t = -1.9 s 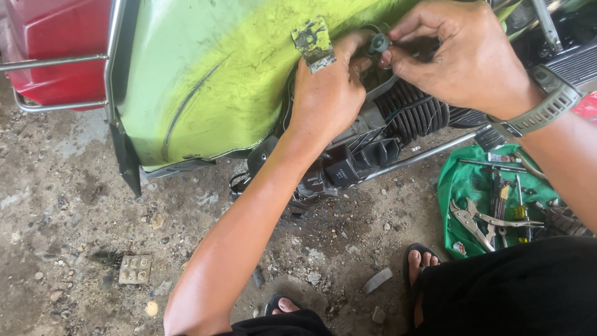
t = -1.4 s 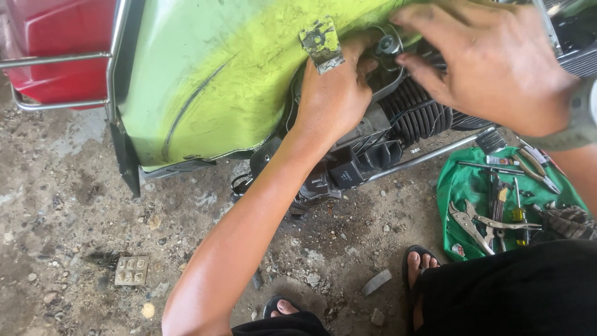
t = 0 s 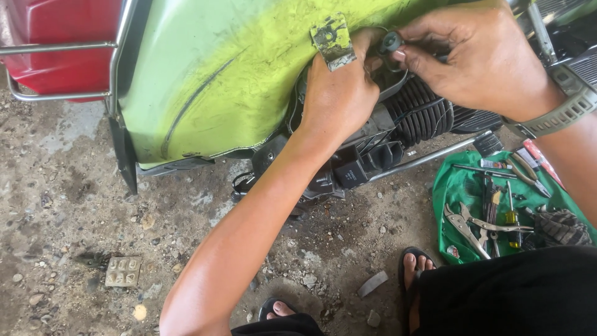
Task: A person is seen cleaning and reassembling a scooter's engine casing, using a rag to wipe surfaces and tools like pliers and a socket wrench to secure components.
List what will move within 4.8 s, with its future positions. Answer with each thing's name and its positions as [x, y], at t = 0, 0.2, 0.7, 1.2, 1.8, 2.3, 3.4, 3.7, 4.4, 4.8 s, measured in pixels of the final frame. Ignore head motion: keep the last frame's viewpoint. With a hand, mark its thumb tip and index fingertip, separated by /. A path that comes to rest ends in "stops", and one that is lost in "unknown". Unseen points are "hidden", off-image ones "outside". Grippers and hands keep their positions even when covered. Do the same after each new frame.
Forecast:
grey metal carburetor with round cap: [391, 42] [395, 43] [393, 45] [395, 42] [386, 54] [390, 57] [402, 50] [400, 47] [392, 41] [394, 39]
left hand: [367, 71]/[386, 41] [367, 71]/[385, 41] [366, 71]/[383, 40] [367, 67]/[387, 38] [377, 63]/[387, 43] [365, 74]/[389, 56] [368, 72]/[393, 54] [369, 70]/[396, 49] [368, 68]/[392, 43] [369, 64]/[392, 37]
right hand: [404, 53]/[403, 37] [405, 54]/[414, 41] [408, 55]/[415, 40] [413, 50]/[410, 28] [417, 49]/[393, 31] [413, 45]/[399, 31] [414, 67]/[414, 58] [409, 64]/[419, 59] [404, 54]/[426, 46] [406, 52]/[401, 29]

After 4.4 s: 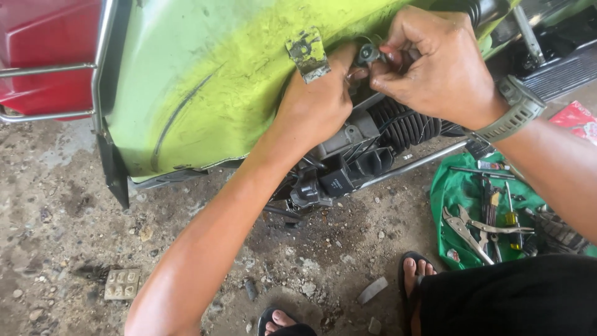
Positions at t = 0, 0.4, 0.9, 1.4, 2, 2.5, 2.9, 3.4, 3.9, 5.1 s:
left hand: [346, 80]/[367, 55] [347, 77]/[366, 50] [359, 73]/[368, 50] [340, 77]/[365, 45] [341, 78]/[362, 58] [341, 75]/[363, 54] [346, 76]/[361, 50] [350, 70]/[364, 51] [341, 75]/[358, 45] [342, 80]/[367, 57]
right hand: [381, 65]/[400, 57] [382, 63]/[374, 43] [384, 61]/[378, 42] [386, 61]/[394, 48] [388, 64]/[400, 56] [388, 60]/[398, 51] [392, 57]/[395, 51] [390, 57]/[408, 43] [404, 66]/[418, 44] [392, 65]/[400, 62]

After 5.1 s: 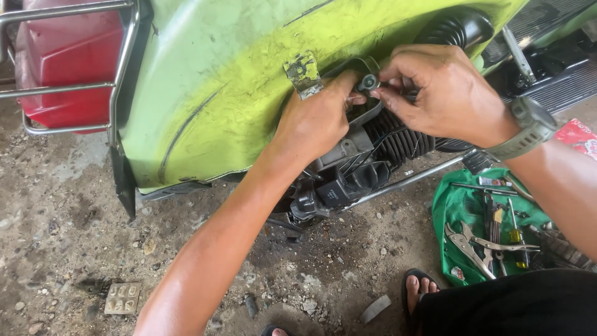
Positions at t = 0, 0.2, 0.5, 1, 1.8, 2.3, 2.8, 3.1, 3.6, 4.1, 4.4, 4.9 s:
right hand: [381, 88]/[388, 86] [380, 95]/[384, 78] [380, 91]/[391, 83] [383, 90]/[390, 84] [377, 90]/[376, 74] [375, 82]/[385, 75] [378, 81]/[383, 76] [376, 88]/[379, 70] [376, 89]/[372, 74] [375, 90]/[372, 74] [374, 85]/[382, 72] [374, 94]/[380, 79]

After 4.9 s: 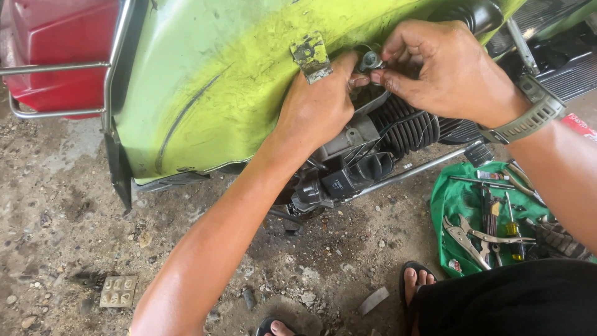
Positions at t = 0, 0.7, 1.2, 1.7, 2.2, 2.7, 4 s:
grey metal carburetor with round cap: [370, 60] [372, 62] [369, 64] [380, 60] [378, 56] [382, 58] [381, 76]
small silver bolt: hidden hidden [398, 58] [452, 98] [478, 116] [481, 116] [465, 126]
left hand: [341, 85]/[359, 66] [355, 84]/[364, 69] [353, 88]/[360, 72] [355, 78]/[371, 62] [349, 81]/[370, 57] [355, 78]/[374, 57] [371, 90]/[378, 73]
right hand: [381, 80]/[389, 64] [390, 80]/[385, 62] [401, 71]/[401, 56] [560, 81]/[559, 69] [490, 120]/[481, 112] [502, 121]/[483, 109] [412, 61]/[386, 54]

